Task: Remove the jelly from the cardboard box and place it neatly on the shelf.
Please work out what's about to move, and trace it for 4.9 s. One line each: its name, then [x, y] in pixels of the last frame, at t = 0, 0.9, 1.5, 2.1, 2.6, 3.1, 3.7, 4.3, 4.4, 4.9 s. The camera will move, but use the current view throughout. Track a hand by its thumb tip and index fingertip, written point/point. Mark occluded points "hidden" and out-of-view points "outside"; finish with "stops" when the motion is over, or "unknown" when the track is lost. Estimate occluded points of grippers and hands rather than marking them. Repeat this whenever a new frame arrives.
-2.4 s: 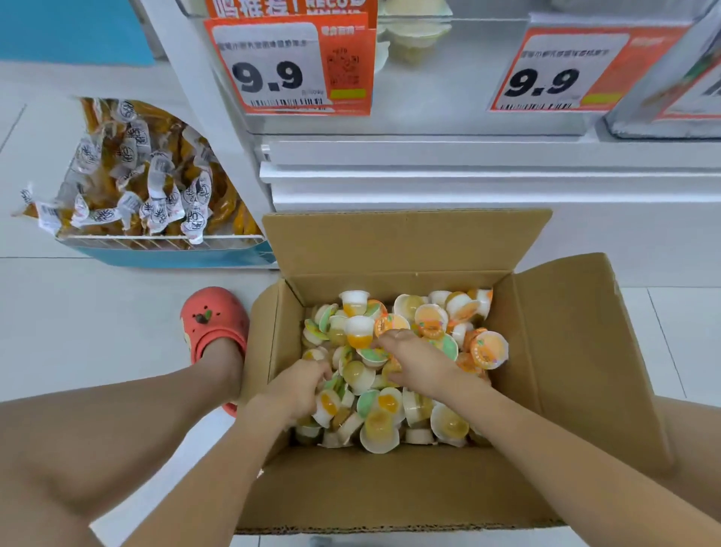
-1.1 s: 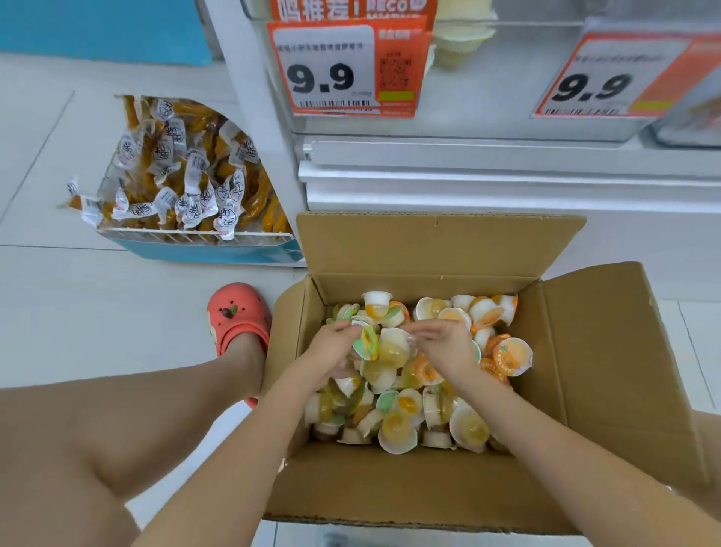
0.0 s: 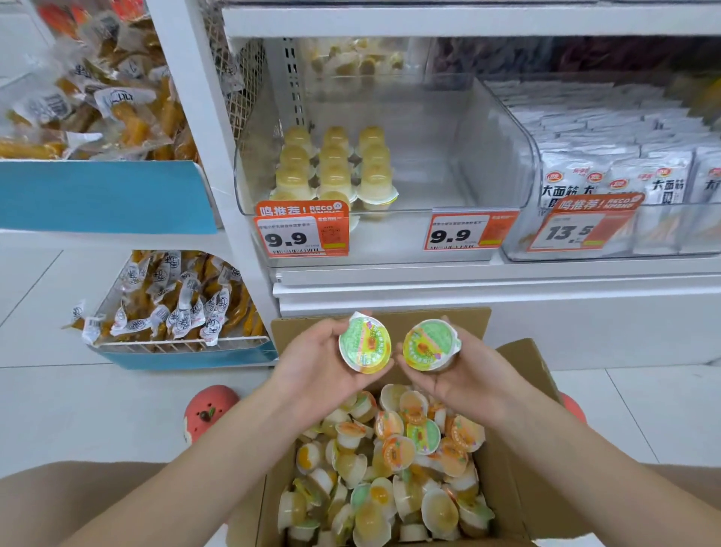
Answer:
yellow jelly cup with green lid: [365, 344] [364, 341] [377, 316] [380, 214] [382, 229] [381, 233] stops
yellow jelly cup with green lid: [430, 345] [402, 338] [420, 309] [387, 191] [386, 209] stops
left hand: [359, 323]/[384, 315] [396, 347]/[398, 311] [390, 299]/[399, 304] [337, 263]/[332, 240] [339, 253]/[333, 238] [336, 254]/[331, 239] [334, 320]/[334, 302] [333, 444]/[330, 445] [331, 427]/[331, 427] [338, 422]/[326, 413]
right hand: [432, 316]/[409, 329] [381, 348]/[372, 303] [388, 353]/[383, 280] [392, 222]/[357, 190] [389, 241]/[358, 206] [388, 243]/[356, 209] [403, 342]/[379, 282] [371, 433]/[369, 396] [362, 416]/[366, 386] [356, 416]/[358, 386]

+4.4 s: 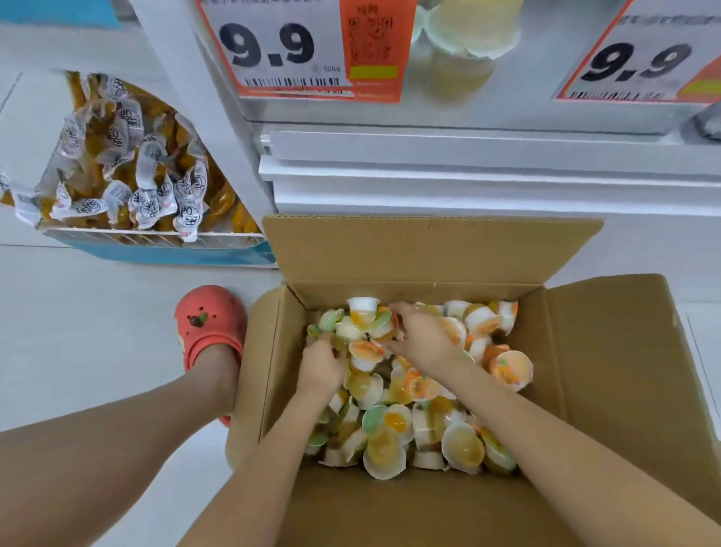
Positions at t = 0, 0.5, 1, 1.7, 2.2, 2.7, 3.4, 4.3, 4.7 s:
yellow jelly cup with green lid: [349, 330] [345, 336] [375, 315] [527, 221] [493, 217] [507, 219] hidden hidden hidden
yellow jelly cup with green lid: [381, 324] [376, 326] [430, 305] [638, 234] [647, 227] [658, 198] [429, 414] hidden hidden
white and orange jelly cup: hidden hidden [382, 418] [382, 418] [382, 418] [382, 418] [382, 418] [401, 359] hidden
white and orange jelly cup: hidden hidden hidden hidden hidden hidden hidden [455, 315] [577, 240]
left hand: [344, 347]/[344, 346] [351, 341]/[338, 328] [362, 347]/[377, 292] [590, 267]/[581, 154] [586, 258]/[552, 204] [580, 241]/[565, 215] [354, 359]/[345, 339] [399, 342]/[389, 307] [495, 309]/[530, 183]
right hand: [382, 341]/[389, 305] [374, 338]/[379, 302] [422, 334]/[434, 240] [575, 293]/[584, 105] [624, 285]/[559, 143] [601, 313]/[536, 98] [433, 439]/[413, 389] [444, 337]/[460, 304] [535, 314]/[578, 213]

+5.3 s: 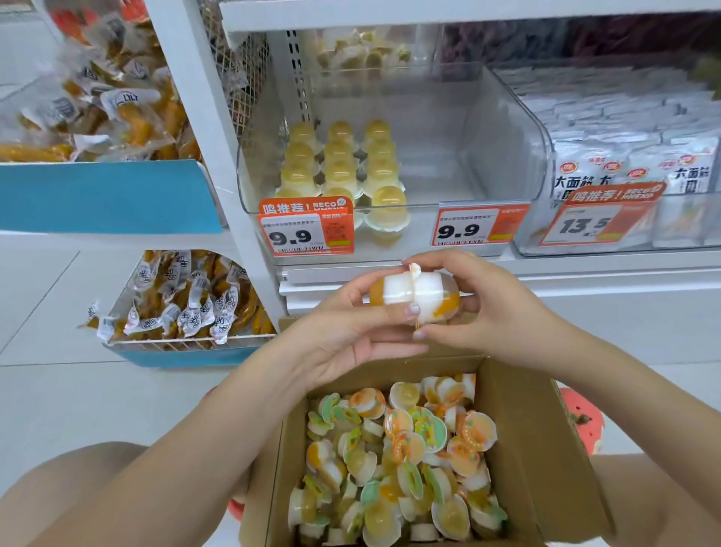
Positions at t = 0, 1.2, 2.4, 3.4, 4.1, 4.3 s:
white and orange jelly cup: [391, 293] [411, 123] [407, 149] [411, 155] stops
white and orange jelly cup: [436, 295] [440, 110] [412, 131] stops
left hand: [419, 320]/[427, 276] [353, 247]/[345, 234] [354, 245]/[343, 230] [350, 271]/[349, 258] [367, 413]/[360, 414] [377, 400]/[346, 397]
right hand: [409, 332]/[402, 262] [413, 129]/[432, 124] [408, 152]/[422, 120] [460, 233]/[457, 214] [432, 398]/[456, 373] [431, 393]/[455, 370]

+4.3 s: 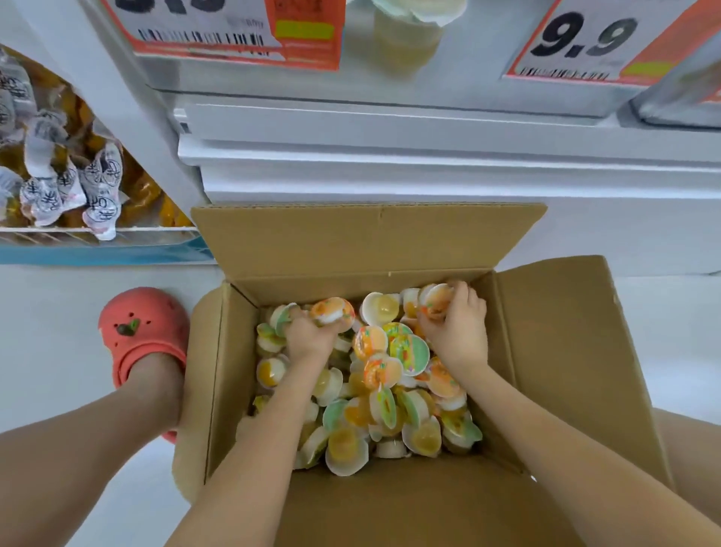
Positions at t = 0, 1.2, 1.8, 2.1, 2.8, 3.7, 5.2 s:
white and orange jelly cup: [331, 312] [347, 284] [389, 226] [400, 229] [415, 264] outside outside
white and orange jelly cup: [437, 300] [445, 287] [609, 273] [527, 227] [613, 226] outside outside
left hand: [347, 317]/[306, 310] [362, 316]/[352, 250] [424, 321]/[434, 177] [450, 287]/[442, 175] [505, 218]/[483, 186] outside [322, 114]/[332, 61]
right hand: [416, 311]/[448, 285] [414, 301]/[431, 238] [464, 328]/[525, 135] [410, 334]/[409, 158] [460, 369]/[424, 109] outside [677, 60]/outside

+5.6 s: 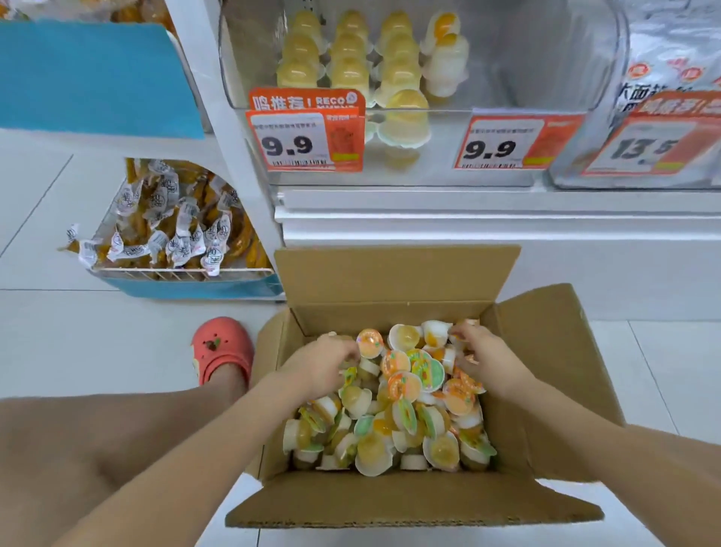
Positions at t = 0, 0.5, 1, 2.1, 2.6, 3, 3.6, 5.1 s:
white and orange jelly cup: [395, 364] [400, 357] [395, 316] [425, 242] [425, 212] [468, 39] [443, 99] hidden
white and orange jelly cup: [468, 369] [466, 370] [468, 340] [477, 252] [483, 212] outside [456, 76] hidden
white and orange jelly cup: hidden hidden hidden hidden hidden hidden [455, 338] [460, 362]
left hand: [342, 373]/[356, 358] [381, 368]/[404, 344] [397, 345]/[391, 303] [461, 272]/[454, 243] [463, 222]/[448, 209] [395, 202]/[390, 191] [370, 178]/[366, 164] [381, 381]/[377, 348]
right hand: [456, 361]/[448, 333] [475, 380]/[461, 344] [456, 361]/[461, 317] [432, 298]/[423, 202] [431, 244]/[431, 188] [457, 49]/[483, 37] [438, 117]/[455, 69] [455, 370]/[450, 338]

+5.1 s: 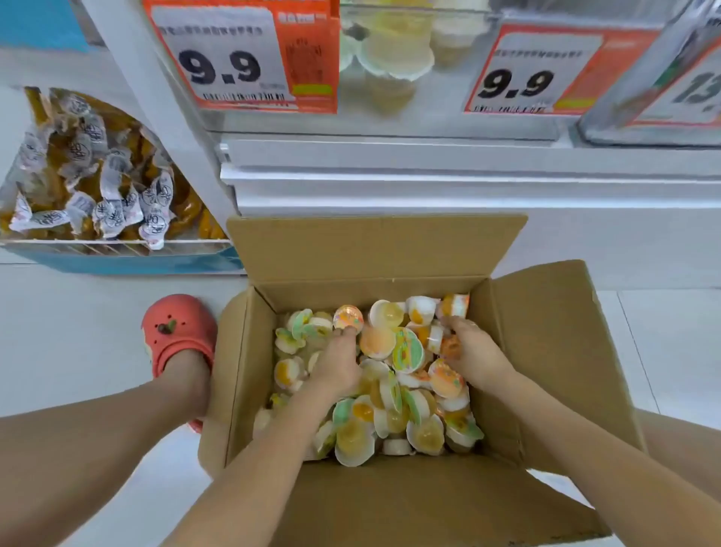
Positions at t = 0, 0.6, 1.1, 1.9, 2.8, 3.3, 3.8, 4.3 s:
white and orange jelly cup: [377, 341] [376, 337] [413, 253] [416, 225] [479, 32] [458, 92] [460, 88] [451, 89]
white and orange jelly cup: [452, 348] [443, 329] [569, 262] [596, 196] outside [482, 21] [483, 12] outside
left hand: [363, 365]/[358, 328] [383, 352]/[370, 322] [422, 311]/[425, 219] [502, 279]/[474, 126] [341, 159]/[342, 68] [349, 153]/[350, 64] [350, 161]/[351, 68] [333, 281]/[339, 218]
right hand: [444, 351]/[438, 316] [423, 333]/[442, 326] [566, 224]/[462, 235] [471, 247]/[463, 175] [507, 23]/outside [479, 50]/[431, 41] [494, 40]/[435, 5] [512, 197]/[518, 135]

